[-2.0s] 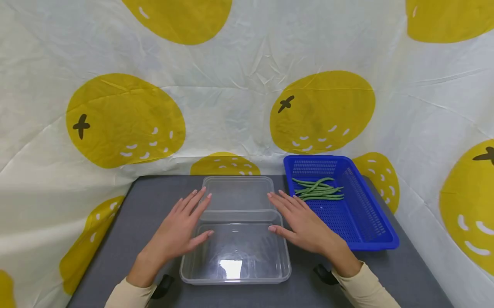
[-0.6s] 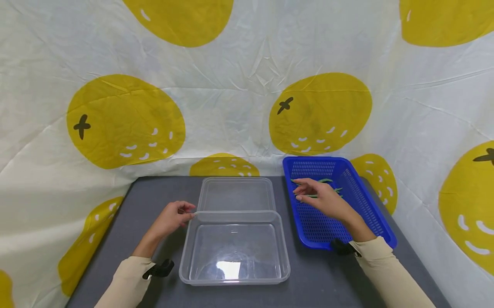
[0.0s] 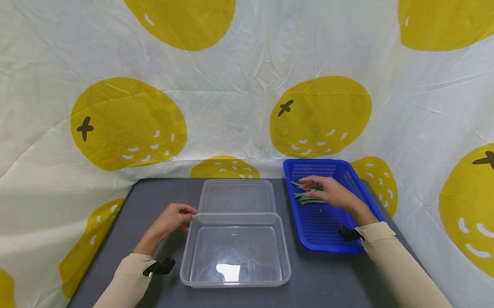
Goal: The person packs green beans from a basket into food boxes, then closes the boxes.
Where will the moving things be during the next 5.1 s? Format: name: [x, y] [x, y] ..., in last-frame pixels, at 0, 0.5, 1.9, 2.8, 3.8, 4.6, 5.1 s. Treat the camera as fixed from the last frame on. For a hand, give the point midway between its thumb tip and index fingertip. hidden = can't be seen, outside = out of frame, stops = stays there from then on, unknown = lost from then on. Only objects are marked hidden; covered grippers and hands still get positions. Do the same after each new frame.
green bean: hidden hidden hidden [318, 192] [316, 189] [299, 196] [285, 201]
right hand: [308, 190] [316, 191] [326, 198] [324, 193] [321, 192] [303, 199] [290, 205]

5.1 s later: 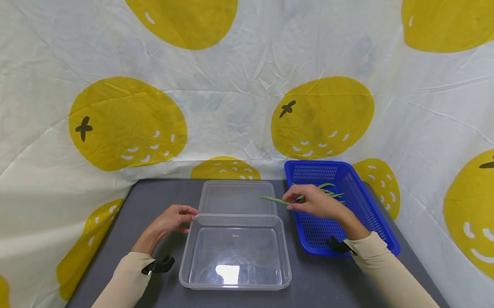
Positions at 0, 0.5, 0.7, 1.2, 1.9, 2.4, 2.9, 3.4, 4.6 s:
green bean: [286, 204] [273, 213] [266, 217] [256, 226] [245, 241] [243, 259] stops
right hand: [291, 208] [276, 216] [272, 220] [263, 231] [256, 246] [256, 248] [266, 241] [272, 234] [303, 203]

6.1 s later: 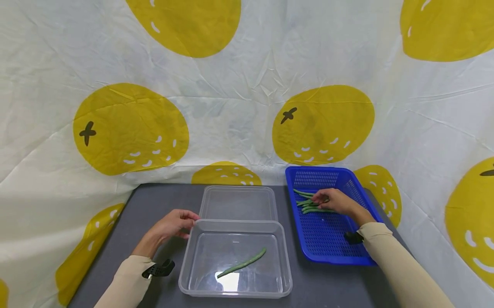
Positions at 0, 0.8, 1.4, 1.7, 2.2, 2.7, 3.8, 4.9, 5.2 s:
green bean: hidden [323, 207] [324, 208] [325, 208] [325, 207] [323, 204] [317, 200] [297, 207] [289, 209]
right hand: [322, 205] [327, 209] [328, 211] [329, 211] [330, 208] [329, 207] [321, 203] [300, 211] [292, 213]

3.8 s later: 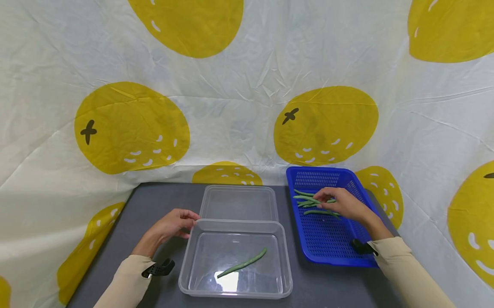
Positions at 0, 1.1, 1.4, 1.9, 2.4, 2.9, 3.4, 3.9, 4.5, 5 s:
green bean: [318, 201] [298, 209] [290, 211] [278, 219] [268, 227] [258, 232] [252, 237] [249, 264] stops
right hand: [322, 204] [301, 212] [294, 215] [282, 224] [272, 232] [264, 238] [257, 243] [259, 243] [278, 232] [292, 221]

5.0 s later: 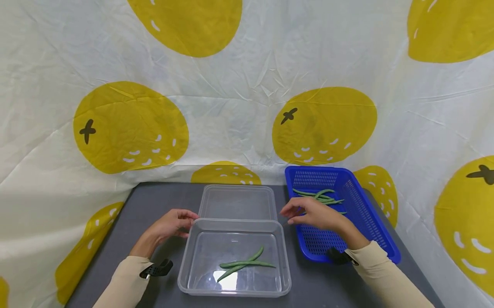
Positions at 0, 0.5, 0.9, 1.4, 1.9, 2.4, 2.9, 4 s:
right hand: [290, 220] [300, 214] [307, 210] [315, 208] [321, 209] [324, 209] [327, 212] [327, 215]

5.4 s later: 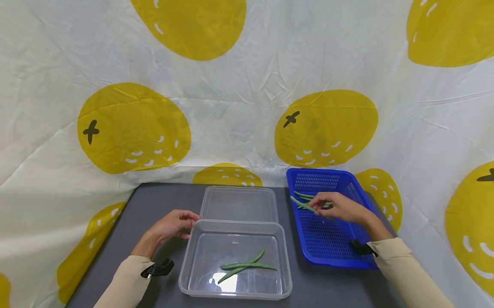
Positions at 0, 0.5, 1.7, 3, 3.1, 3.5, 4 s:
green bean: [315, 210] [306, 214] [280, 223] [247, 252] stops
right hand: [319, 211] [310, 216] [285, 227] [271, 237] [274, 234] [288, 224] [302, 212]

